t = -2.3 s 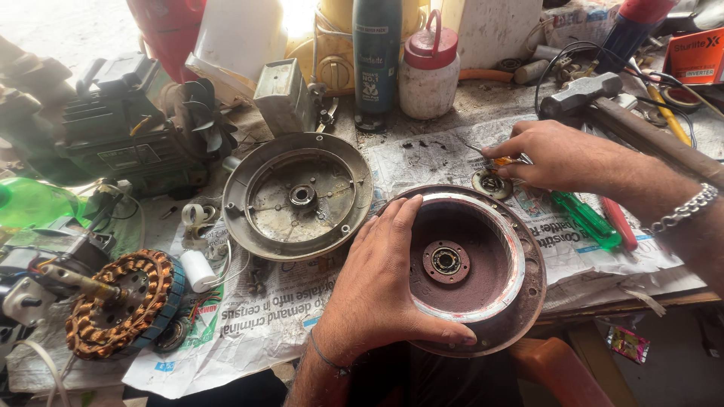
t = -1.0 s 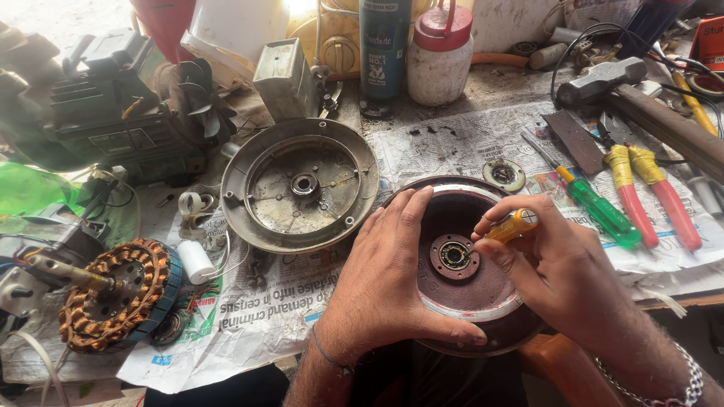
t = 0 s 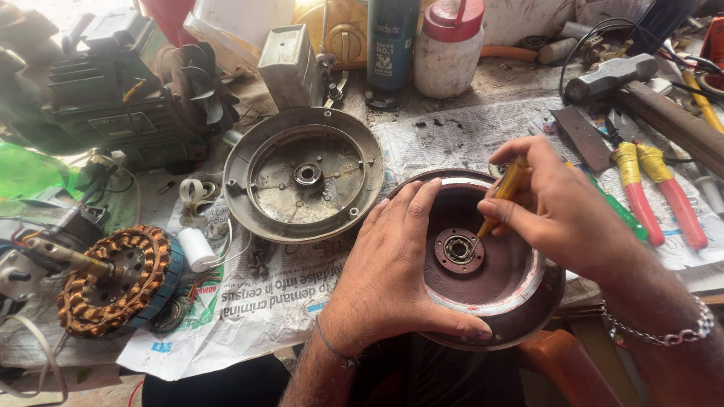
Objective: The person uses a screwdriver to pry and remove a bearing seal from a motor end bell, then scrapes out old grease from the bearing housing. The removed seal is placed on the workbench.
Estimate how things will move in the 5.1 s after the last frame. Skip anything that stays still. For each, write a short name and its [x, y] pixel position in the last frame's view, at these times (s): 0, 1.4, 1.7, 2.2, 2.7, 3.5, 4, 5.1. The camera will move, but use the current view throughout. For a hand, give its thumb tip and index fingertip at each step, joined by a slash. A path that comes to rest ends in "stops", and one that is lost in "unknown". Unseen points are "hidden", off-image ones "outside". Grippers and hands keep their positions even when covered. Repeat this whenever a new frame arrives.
small yellow-handled screwdriver: [502, 197] [510, 198] [512, 196] [514, 211] [509, 268] [495, 275] stops
right hand: [484, 204]/[499, 161] [498, 209]/[509, 170] [502, 207]/[514, 166] [498, 226]/[518, 196] [507, 284]/[507, 268] [499, 301]/[491, 271] [506, 299]/[499, 269] [517, 317]/[504, 275]

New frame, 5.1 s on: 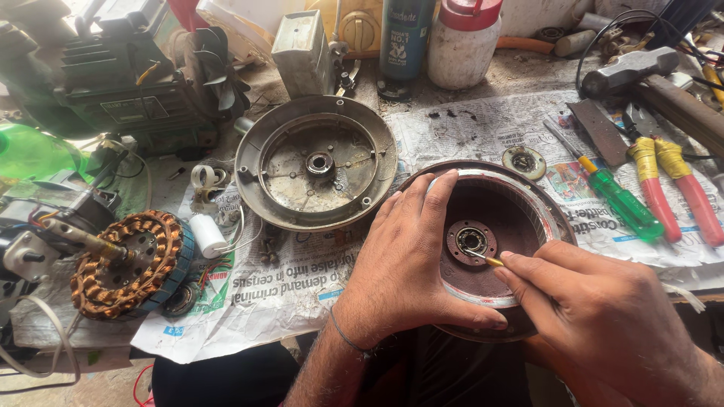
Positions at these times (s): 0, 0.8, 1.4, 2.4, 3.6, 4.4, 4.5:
small yellow-handled screwdriver: [507, 267] [511, 266] [508, 258] stops
right hand: [527, 312]/[514, 269] [525, 305]/[518, 264] [513, 279]/[512, 258] [521, 272]/[517, 247] [515, 275]/[512, 252] [518, 271]/[517, 251] [518, 272]/[518, 251]

